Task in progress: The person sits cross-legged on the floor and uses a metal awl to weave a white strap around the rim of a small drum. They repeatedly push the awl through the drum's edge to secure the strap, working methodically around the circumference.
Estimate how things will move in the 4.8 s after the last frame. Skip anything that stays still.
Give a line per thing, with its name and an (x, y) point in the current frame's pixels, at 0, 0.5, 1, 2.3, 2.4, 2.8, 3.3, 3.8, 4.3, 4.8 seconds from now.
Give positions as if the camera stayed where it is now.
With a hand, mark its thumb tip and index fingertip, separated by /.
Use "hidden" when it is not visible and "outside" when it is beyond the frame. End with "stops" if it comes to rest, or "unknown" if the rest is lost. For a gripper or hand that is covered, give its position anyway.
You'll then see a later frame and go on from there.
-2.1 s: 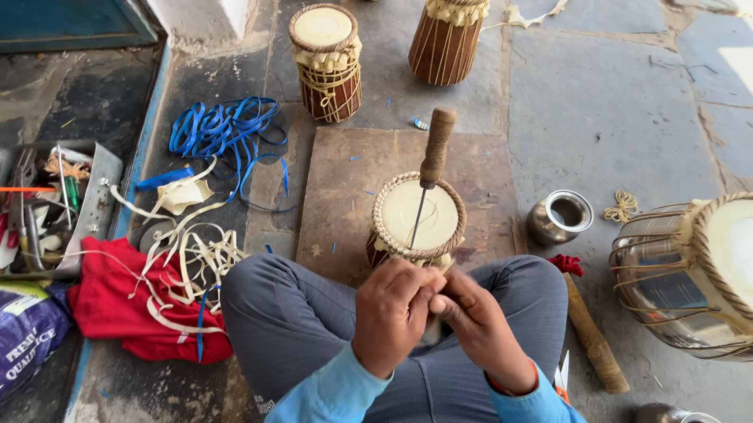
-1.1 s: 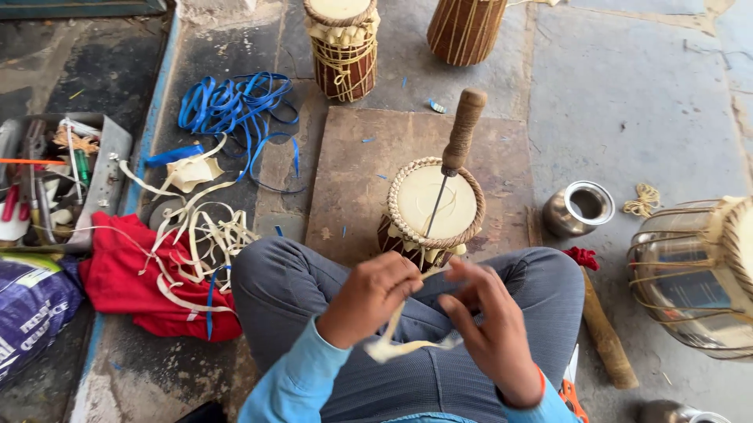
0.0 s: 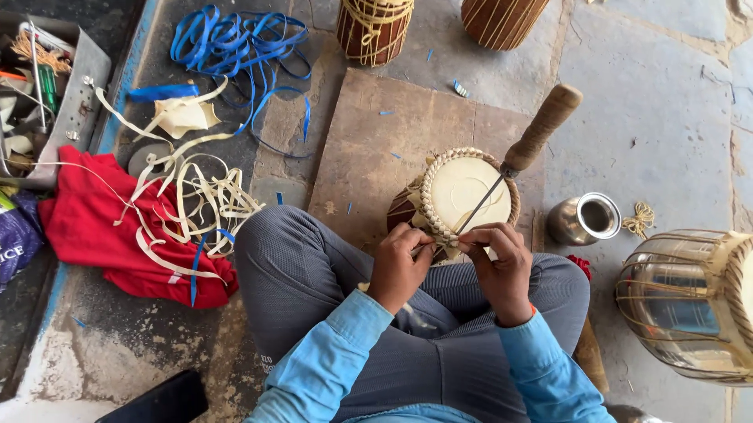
wooden-handled metal awl: (521, 154) (521, 154) (521, 154) (518, 147) (518, 157) (526, 142) (536, 141) (536, 141) (606, 105) (500, 315)
small drum with braided rim: (464, 200) (464, 200) (464, 200) (465, 202) (465, 202) (467, 196) (474, 199) (471, 193) (473, 209) (487, 206)
long white rawhide strap: (406, 308) (410, 312) (417, 317) (424, 303) (426, 303) (434, 275) (399, 212) (393, 205) (464, 254) (470, 253)
left hand: (431, 243)/(429, 239) (434, 246)/(432, 244) (445, 250)/(442, 245) (446, 250)/(439, 248) (449, 251)/(440, 248) (437, 240)/(465, 227) (458, 264)/(480, 248) (451, 256)/(476, 244) (455, 266)/(479, 263) (458, 256)/(459, 223)
right hand: (459, 242)/(466, 238) (461, 243)/(467, 239) (465, 245)/(472, 234) (541, 121)/(579, 75) (548, 103)/(557, 82) (558, 111)/(561, 83) (502, 189)/(505, 175) (557, 180)/(605, 117) (574, 103)/(594, 62) (468, 334)/(444, 320)

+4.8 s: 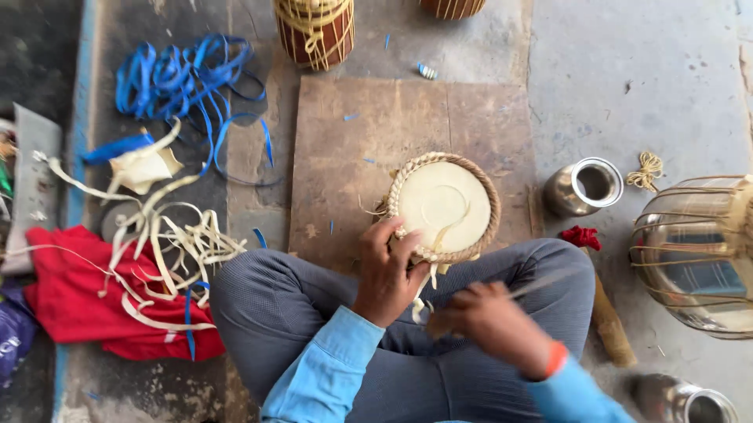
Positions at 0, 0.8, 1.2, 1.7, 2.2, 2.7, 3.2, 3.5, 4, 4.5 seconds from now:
wooden-handled metal awl: (482, 308) (446, 328) stops
small drum with braided rim: (442, 209) (430, 216) (430, 216) (430, 216) (430, 216) (432, 213) (427, 226) stops
long white rawhide strap: (435, 258) (422, 284) (417, 279) (421, 274) (423, 282) (448, 276) (469, 288) (506, 258) (484, 267) (481, 290)
left hand: (426, 261)/(416, 232) (418, 301)/(422, 292) (407, 302)/(417, 287) (413, 307)/(422, 301) (414, 308)/(419, 311) (393, 284)/(391, 294) (403, 300)/(405, 297) (408, 274)/(409, 281) (405, 284)/(408, 290) (408, 287)/(413, 289)
right hand: (453, 333)/(427, 322) (444, 252)/(449, 248) (431, 258)/(443, 244) (435, 260)/(442, 237) (471, 233)/(461, 225) (424, 249)/(428, 243) (421, 261)/(423, 247) (464, 245)/(447, 250) (425, 254)/(428, 254) (418, 269)/(423, 256)

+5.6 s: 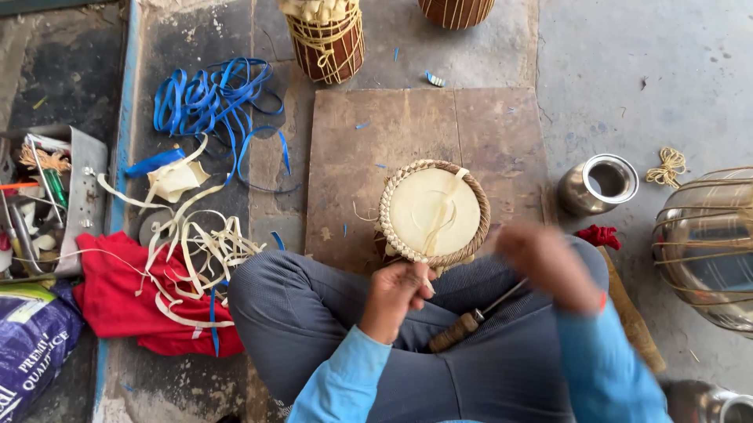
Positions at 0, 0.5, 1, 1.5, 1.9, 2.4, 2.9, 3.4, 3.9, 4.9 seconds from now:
wooden-handled metal awl: (467, 323) (495, 329) (602, 237) (553, 180) (505, 114) (601, 289) (619, 382) (565, 383) (499, 366) (495, 367)
small drum with braided rim: (434, 213) (434, 213) (442, 200) (432, 188) (434, 188) (444, 193) (445, 193) (445, 193) (445, 206) (442, 208)
short white rawhide strap: (427, 282) (430, 283) (442, 264) (442, 264) (442, 264) (442, 264) (442, 264) (442, 264) (446, 264) (454, 262)
left hand: (421, 268)/(431, 280) (436, 275)/(431, 277) (456, 229)/(438, 227) (457, 221)/(443, 222) (458, 215)/(443, 218) (463, 220)/(438, 157) (467, 218)/(438, 158) (461, 212)/(425, 158) (443, 210)/(424, 197) (466, 263)/(465, 255)
right hand: (509, 251)/(500, 250) (459, 350)/(446, 325) (630, 233)/(624, 207) (637, 170)/(591, 177) (536, 133)/(547, 100) (646, 325)/(597, 284) outside/(624, 368) (565, 414)/(561, 376) (506, 384)/(494, 348) (473, 264)/(462, 267)

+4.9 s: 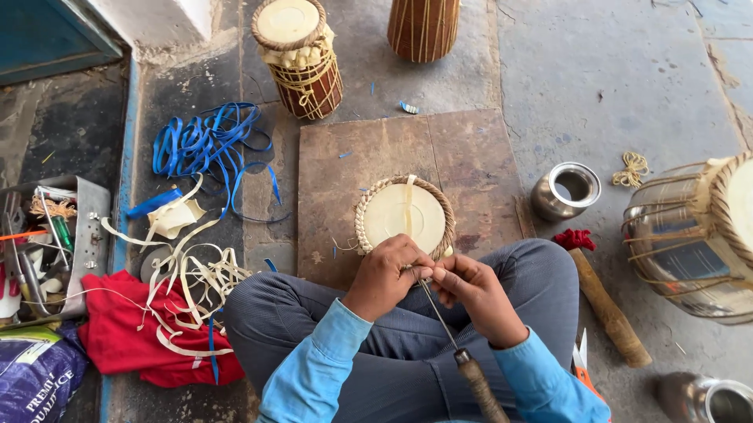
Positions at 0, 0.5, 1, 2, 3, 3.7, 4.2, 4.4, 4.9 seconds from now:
wooden-handled metal awl: (467, 367) (451, 350) (452, 349) (518, 387) (406, 314) stops
short white rawhide strap: (421, 270) (412, 268) (409, 263) (408, 278) (422, 272) (416, 276) (419, 263) (426, 260) (424, 266)
left hand: (431, 270)/(430, 263) (392, 255)/(388, 254) (393, 251)/(387, 251) (402, 261)/(402, 233) (405, 272)/(410, 241) (421, 239)/(396, 227) (398, 267)/(395, 246) (414, 267)/(403, 256) (415, 278)/(408, 266)
right hand: (439, 271)/(431, 274) (431, 355)/(425, 336) (433, 352)/(423, 333) (514, 404)/(496, 366) (425, 282)/(423, 300) (424, 275)/(433, 286) (439, 271)/(434, 257) (420, 267)/(414, 265) (426, 273)/(424, 275)

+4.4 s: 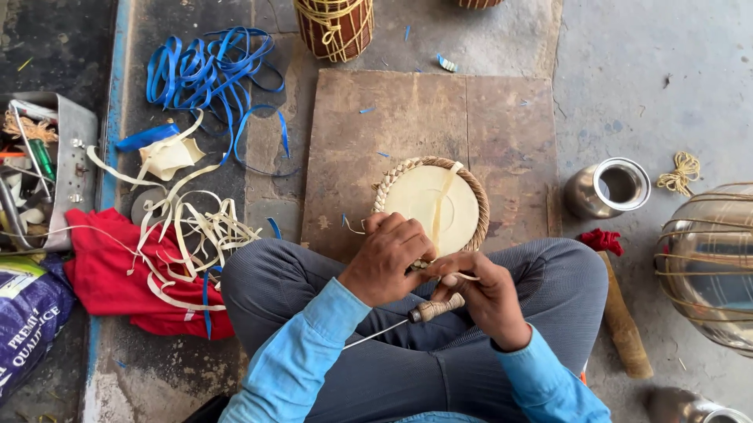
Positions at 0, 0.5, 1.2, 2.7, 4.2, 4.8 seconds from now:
wooden-handled metal awl: (424, 313) (424, 313) (450, 326) (534, 202) (526, 370) (476, 378)
small drum with braided rim: (433, 211) (433, 215) (434, 216) (433, 197) (436, 196) (437, 219)
long white rawhide strap: (440, 203) (440, 203) (440, 203) (440, 203) (440, 203) (454, 177)
left hand: (439, 271)/(430, 260) (436, 280)/(431, 268) (427, 278)/(430, 253) (446, 274)/(435, 250) (455, 266)/(457, 251) (440, 204)/(434, 196)
right hand: (447, 275)/(441, 272) (450, 278)/(447, 280) (463, 342)/(454, 317) (631, 222)/(590, 237) (547, 388)/(531, 356) (629, 341)/(580, 306)

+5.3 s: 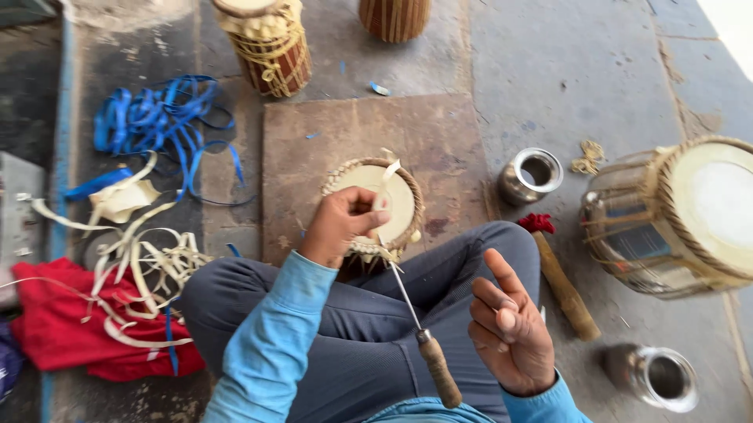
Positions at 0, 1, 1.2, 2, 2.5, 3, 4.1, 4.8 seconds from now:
wooden-handled metal awl: (428, 348) (428, 348) (428, 348) (428, 348) (421, 351) (413, 339) (493, 353) (378, 316)
long white rawhide strap: (384, 188) (434, 266) (428, 264) (384, 236) (343, 175) (341, 176) (366, 205) (371, 209)
left hand: (386, 213)/(384, 205) (392, 219)/(398, 209) (382, 200)/(387, 189) (427, 293)/(415, 288) (361, 233)/(344, 239) (358, 234)/(344, 242) (372, 248)/(367, 240) (375, 238)/(367, 237)
right hand: (509, 314)/(490, 257) (465, 307)/(450, 306) (473, 327)/(453, 325) (429, 297)/(421, 290) (408, 334)/(406, 299) (398, 340)/(391, 334) (475, 338)/(472, 326) (382, 270)/(380, 283)

